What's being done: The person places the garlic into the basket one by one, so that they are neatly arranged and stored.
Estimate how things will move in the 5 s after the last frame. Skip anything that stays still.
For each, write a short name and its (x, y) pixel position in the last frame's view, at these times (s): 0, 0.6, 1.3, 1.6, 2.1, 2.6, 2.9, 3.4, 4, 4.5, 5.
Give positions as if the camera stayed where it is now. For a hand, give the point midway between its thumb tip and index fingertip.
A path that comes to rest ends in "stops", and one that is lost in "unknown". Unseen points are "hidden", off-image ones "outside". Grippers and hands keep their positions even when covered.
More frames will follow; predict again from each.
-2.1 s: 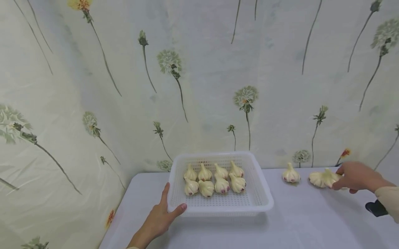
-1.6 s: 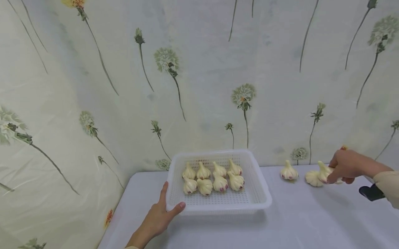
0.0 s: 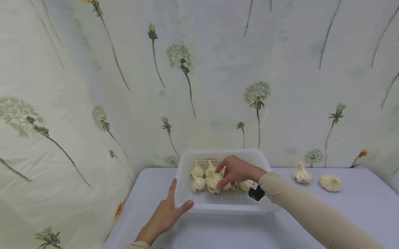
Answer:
white garlic bulb: (214, 183) (202, 193) (196, 196) stops
right hand: (224, 179) (210, 190) (206, 194) (204, 195) (206, 187) (248, 149) (285, 149) (304, 170) (302, 176) (302, 179) (299, 179)

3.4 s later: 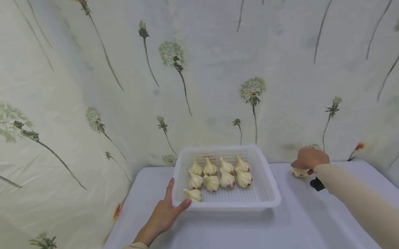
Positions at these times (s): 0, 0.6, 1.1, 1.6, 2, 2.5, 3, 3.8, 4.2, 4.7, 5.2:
white garlic bulb: (300, 172) (297, 171) (297, 171) (297, 171) (291, 166) (275, 159) (259, 153) (216, 179) (213, 189) (215, 196) (212, 196)
right hand: (301, 165) (300, 172) (300, 175) (297, 175) (293, 168) (281, 158) (264, 152) (225, 175) (222, 185) (225, 193) (224, 194)

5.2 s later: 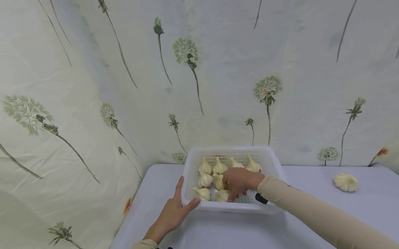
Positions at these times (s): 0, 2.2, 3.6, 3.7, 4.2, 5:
white garlic bulb: (346, 183) (345, 181) (337, 178) (336, 176) (323, 162) (281, 161)
right hand: (234, 195) (349, 181) (340, 176) (340, 174) (326, 161) (280, 161)

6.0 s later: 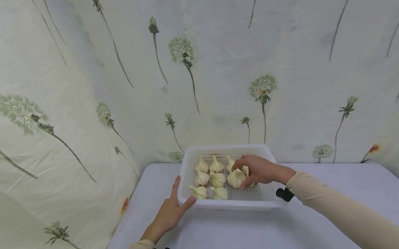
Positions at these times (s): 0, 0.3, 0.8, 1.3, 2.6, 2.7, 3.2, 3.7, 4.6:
white garlic bulb: (237, 178) (237, 187) (240, 191) (240, 193) (242, 192) (242, 192) (241, 194) stops
right hand: (242, 178) (242, 186) (245, 190) (245, 192) (248, 192) (247, 191) (243, 188) (242, 191) (248, 195)

